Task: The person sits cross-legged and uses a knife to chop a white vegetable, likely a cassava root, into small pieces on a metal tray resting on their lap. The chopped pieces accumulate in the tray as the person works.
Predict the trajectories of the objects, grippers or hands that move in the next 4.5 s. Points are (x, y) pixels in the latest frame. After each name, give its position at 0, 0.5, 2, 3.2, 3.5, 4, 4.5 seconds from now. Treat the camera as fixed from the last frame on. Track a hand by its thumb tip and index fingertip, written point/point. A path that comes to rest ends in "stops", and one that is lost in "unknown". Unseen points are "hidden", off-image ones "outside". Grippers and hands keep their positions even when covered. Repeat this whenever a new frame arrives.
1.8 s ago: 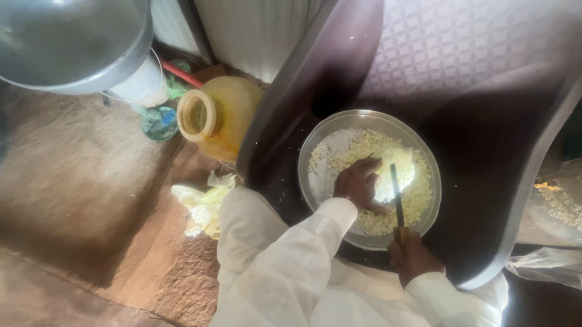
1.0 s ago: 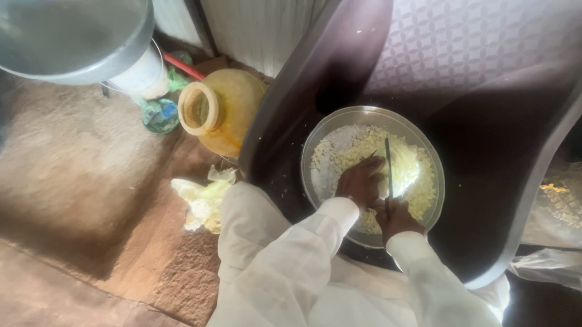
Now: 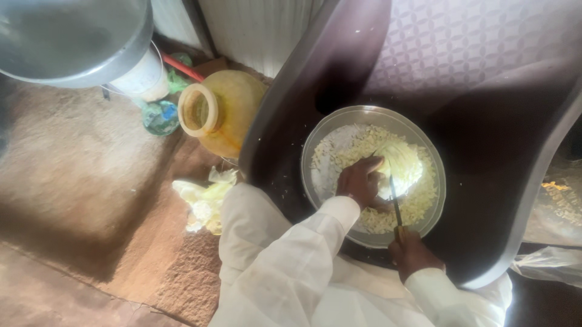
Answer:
kitchen knife with dark blade: (397, 212) (401, 201) (386, 187) (393, 208) (429, 218) (409, 199) (392, 207)
pale cabbage chunk: (397, 170) (395, 171) (394, 169) (398, 171) (399, 168) (408, 166) (412, 168)
left hand: (372, 173)/(380, 159) (378, 176)/(376, 161) (373, 177)/(375, 170) (375, 174)/(373, 169) (378, 178)/(377, 154) (423, 187)/(385, 143) (427, 179)/(408, 147)
right hand: (392, 243)/(401, 237) (396, 242)/(403, 234) (380, 220)/(399, 212) (388, 248)/(400, 236) (422, 259)/(427, 250) (403, 223)/(404, 218) (379, 227)/(383, 213)

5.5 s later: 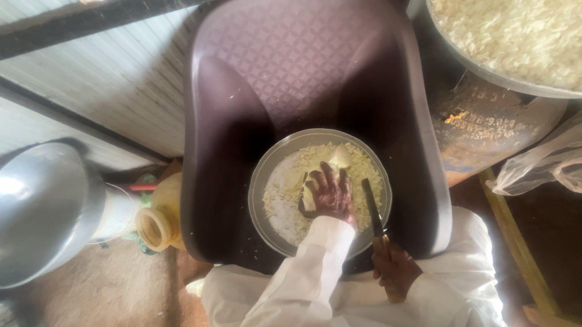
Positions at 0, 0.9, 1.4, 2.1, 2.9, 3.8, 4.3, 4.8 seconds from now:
kitchen knife with dark blade: (376, 219) (370, 212) (349, 197) (342, 203) (339, 211) (342, 202) (333, 202) (330, 193)
pale cabbage chunk: (312, 193) (330, 187) (328, 190) (326, 192) (323, 190) (319, 194) stops
left hand: (336, 209)/(337, 165) (307, 213)/(324, 163) (309, 209)/(324, 173) (317, 208)/(314, 173) (314, 208)/(311, 174) (309, 209)/(306, 176) (311, 217)/(305, 177) (310, 214)/(305, 176)
right hand: (373, 256)/(368, 252) (369, 242)/(369, 245) (349, 236)/(351, 230) (341, 237)/(351, 230) (336, 238)/(349, 230) (344, 237)/(348, 232) (332, 236)/(341, 231) (328, 224)/(341, 221)

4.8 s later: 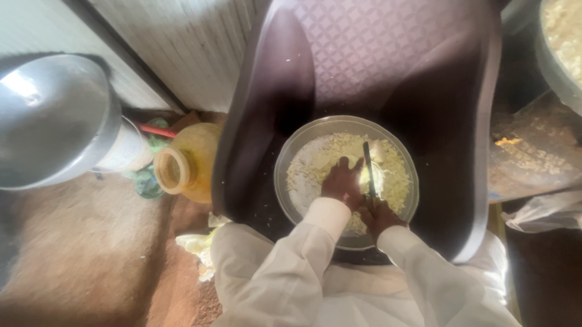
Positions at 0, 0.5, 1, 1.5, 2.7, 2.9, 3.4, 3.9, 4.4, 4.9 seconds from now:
kitchen knife with dark blade: (371, 181) (370, 202) (380, 188) (369, 179) (371, 187) (369, 184) (368, 199) (371, 203) (370, 186) (364, 176)
left hand: (357, 196)/(360, 157) (354, 188)/(362, 157) (359, 192)/(354, 155) (355, 187)/(355, 162) (350, 182)/(353, 168) (349, 188)/(352, 166) (357, 191)/(353, 159) (348, 186)/(354, 161) (347, 184)/(350, 166) (348, 188)/(348, 166)
right hand: (363, 211)/(374, 211) (364, 227)/(376, 223) (374, 225)/(377, 219) (361, 210)/(371, 208) (366, 222)/(373, 220) (363, 217)/(370, 214) (365, 222)/(365, 208) (368, 230)/(380, 226) (368, 222)/(374, 219) (359, 209)/(369, 200)

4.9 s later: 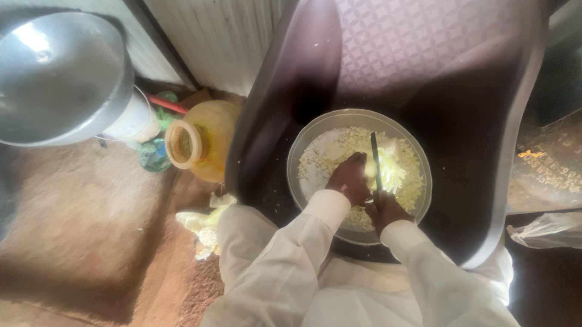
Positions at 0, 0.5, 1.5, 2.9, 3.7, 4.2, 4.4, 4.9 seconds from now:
kitchen knife with dark blade: (377, 173) (372, 203) (379, 183) (372, 207) (376, 184) (371, 176) (370, 170) (369, 201)
right hand: (368, 205)/(379, 197) (369, 230)/(378, 217) (374, 220)/(379, 214) (368, 234)/(373, 223) (370, 219)/(378, 214) (363, 209)/(369, 203) (360, 200)/(370, 193) (363, 223)/(377, 207)

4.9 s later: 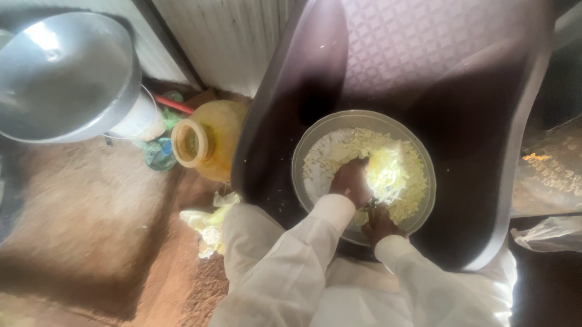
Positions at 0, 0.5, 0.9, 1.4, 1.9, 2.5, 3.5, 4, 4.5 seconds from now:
kitchen knife with dark blade: (372, 203) (375, 207) (386, 197) (376, 189) (373, 179) (374, 204) (380, 232) (417, 244) (418, 258)
pale cabbage chunk: (385, 175) (384, 176) (383, 177) (383, 175) (384, 174) (382, 173) (380, 176) (383, 179) (394, 183)
left hand: (363, 182)/(367, 159) (363, 181)/(365, 161) (360, 176)/(365, 159) (358, 174)/(365, 159) (363, 174)/(367, 166) (363, 171)/(365, 165) (361, 177)/(358, 166) (355, 184)/(359, 166) (360, 164)/(417, 143)
right hand: (366, 226)/(380, 210) (371, 233)/(376, 222) (383, 236)/(388, 233) (368, 224)/(379, 227) (366, 213)/(375, 203) (368, 230)/(376, 222) (384, 272)/(393, 256) (420, 291)/(425, 273) (430, 294)/(428, 285)

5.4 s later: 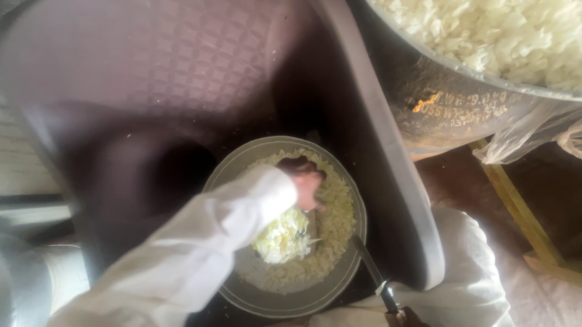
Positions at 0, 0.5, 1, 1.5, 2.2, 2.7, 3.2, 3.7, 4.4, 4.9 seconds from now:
kitchen knife with dark blade: (376, 276) (376, 272) (375, 268) (375, 264) (376, 263) (377, 264) (378, 262) (353, 203) (311, 183) (319, 181)
pale cabbage chunk: (284, 234) (284, 234) (284, 234) (284, 234) (298, 209) (300, 215) (305, 215) (306, 216) (297, 211) (301, 208)
left hand: (319, 213)/(318, 182) (329, 180)/(336, 169) (320, 181)/(331, 174) (311, 185)/(320, 182) (305, 225)/(326, 193) (271, 234)/(327, 196) (285, 231)/(322, 197) (298, 238)/(311, 192) (294, 240)/(293, 192) (289, 234)/(290, 192)

